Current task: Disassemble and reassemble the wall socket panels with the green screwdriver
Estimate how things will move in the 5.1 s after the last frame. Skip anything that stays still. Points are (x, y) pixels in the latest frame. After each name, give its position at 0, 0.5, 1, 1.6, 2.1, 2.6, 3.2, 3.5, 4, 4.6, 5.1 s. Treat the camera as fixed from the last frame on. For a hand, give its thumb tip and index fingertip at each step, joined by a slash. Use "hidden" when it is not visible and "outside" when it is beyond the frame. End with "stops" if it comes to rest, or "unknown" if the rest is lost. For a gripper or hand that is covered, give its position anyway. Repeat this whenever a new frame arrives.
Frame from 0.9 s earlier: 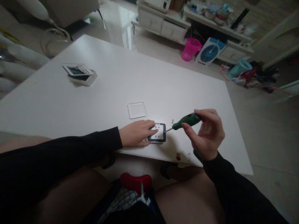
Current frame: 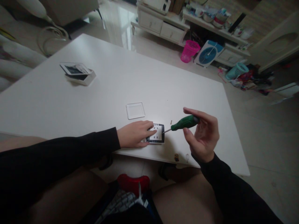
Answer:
green screwdriver: (182, 123) (182, 123) (183, 122) (182, 123) (182, 124) (183, 123) (183, 122) (184, 123) (184, 124) (175, 129) (167, 132)
right hand: (182, 128)/(193, 111) (180, 126)/(194, 110) (184, 127)/(195, 108) (180, 126)/(192, 111) (178, 127)/(193, 110) (178, 125)/(192, 107) (180, 128)/(193, 108) (177, 126)/(190, 108) (174, 126)/(188, 110) (169, 130)/(169, 130) (166, 135)/(164, 134)

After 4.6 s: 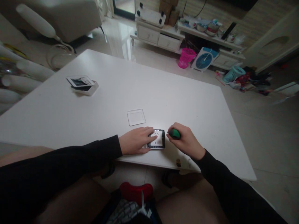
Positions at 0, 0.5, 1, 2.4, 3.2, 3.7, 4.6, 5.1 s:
green screwdriver: (175, 134) (168, 137) (163, 139) (162, 141) (189, 120) (183, 121) (181, 120) (181, 121)
right hand: (170, 136)/(169, 136) (167, 140)/(165, 140) (165, 139)/(164, 140) (165, 142)/(163, 142) (185, 119)/(190, 108) (179, 121)/(184, 112) (184, 122)/(194, 104) (175, 122)/(191, 109)

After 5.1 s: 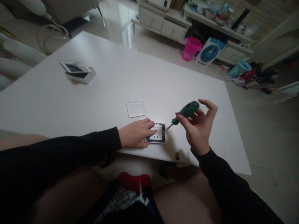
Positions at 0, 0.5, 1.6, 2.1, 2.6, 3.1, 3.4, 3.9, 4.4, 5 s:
green screwdriver: (184, 114) (188, 116) (176, 123) (165, 131) (164, 130) (163, 129) (163, 131) (162, 131) (161, 130) (161, 129)
right hand: (178, 114)/(196, 101) (177, 114)/(187, 104) (168, 126)/(171, 126) (165, 134)/(165, 134) (165, 133)/(165, 135) (165, 133)/(165, 135) (165, 135)/(164, 135) (165, 135)/(163, 133) stops

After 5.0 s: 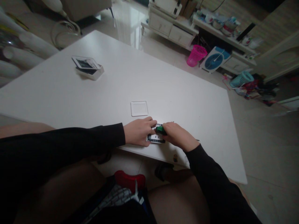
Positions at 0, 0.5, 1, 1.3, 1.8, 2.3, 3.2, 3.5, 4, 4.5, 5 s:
green screwdriver: (162, 130) (160, 129) (160, 129) (163, 130) (168, 129) (165, 134) (167, 131) (166, 131) (165, 132) (180, 118) (179, 121)
black socket module with white face: (156, 134) (156, 134) (157, 134) (157, 134) (159, 136) (152, 129) (150, 121) (150, 122) (149, 120) stops
small metal screw: hidden hidden hidden hidden hidden hidden hidden hidden (158, 129) (171, 117) (173, 124)
left hand: (150, 141)/(152, 137) (150, 142)/(151, 137) (150, 141)/(153, 137) (150, 142)/(160, 134) (154, 141)/(163, 136) (156, 116)/(156, 123) (150, 113)/(153, 114) (151, 113)/(152, 115) (148, 112)/(152, 113) (146, 111)/(152, 111) (146, 110)/(150, 111)
right hand: (164, 135)/(163, 133) (163, 134)/(164, 133) (164, 134)/(164, 134) (165, 135)/(165, 135) (168, 137)/(170, 137) (158, 130)/(157, 133) (157, 122)/(161, 123) (155, 124)/(160, 126) (156, 128)/(157, 125) (171, 119)/(172, 120) (178, 125)/(179, 127)

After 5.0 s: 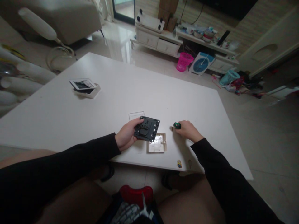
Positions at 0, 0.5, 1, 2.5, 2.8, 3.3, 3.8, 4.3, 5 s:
green screwdriver: (178, 126) (176, 125) (177, 131) (174, 133) (171, 135) (178, 128) (177, 125) (174, 129) (177, 128)
black socket module with white face: (147, 128) (147, 127) (156, 133) (160, 135) stops
left hand: (144, 121)/(148, 121) (144, 121)/(149, 121) (154, 134)/(155, 125) (150, 152)/(152, 125) (150, 153)/(153, 126) (142, 141)/(150, 128) (137, 136)/(141, 132) stops
right hand: (177, 129)/(178, 131) (175, 128)/(177, 131) (165, 128)/(164, 128) (167, 136)/(171, 139) (167, 138)/(171, 141) (172, 128)/(172, 118) (173, 129)/(177, 130) (174, 134)/(176, 134) (177, 131)/(178, 132)

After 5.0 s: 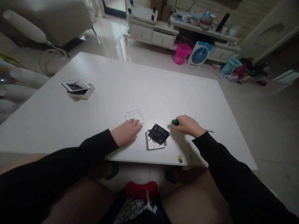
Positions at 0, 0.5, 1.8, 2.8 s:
green screwdriver: (176, 123) (159, 143) (175, 128) (174, 131)
white socket cover frame: (135, 118) (134, 118) (158, 135) (159, 136)
left hand: (135, 135)/(140, 131) (135, 129)/(142, 126) (149, 143)/(161, 130) (150, 150)/(155, 124)
right hand: (176, 126)/(178, 127) (158, 142)/(157, 140) (163, 131)/(165, 124) (168, 132)/(166, 130)

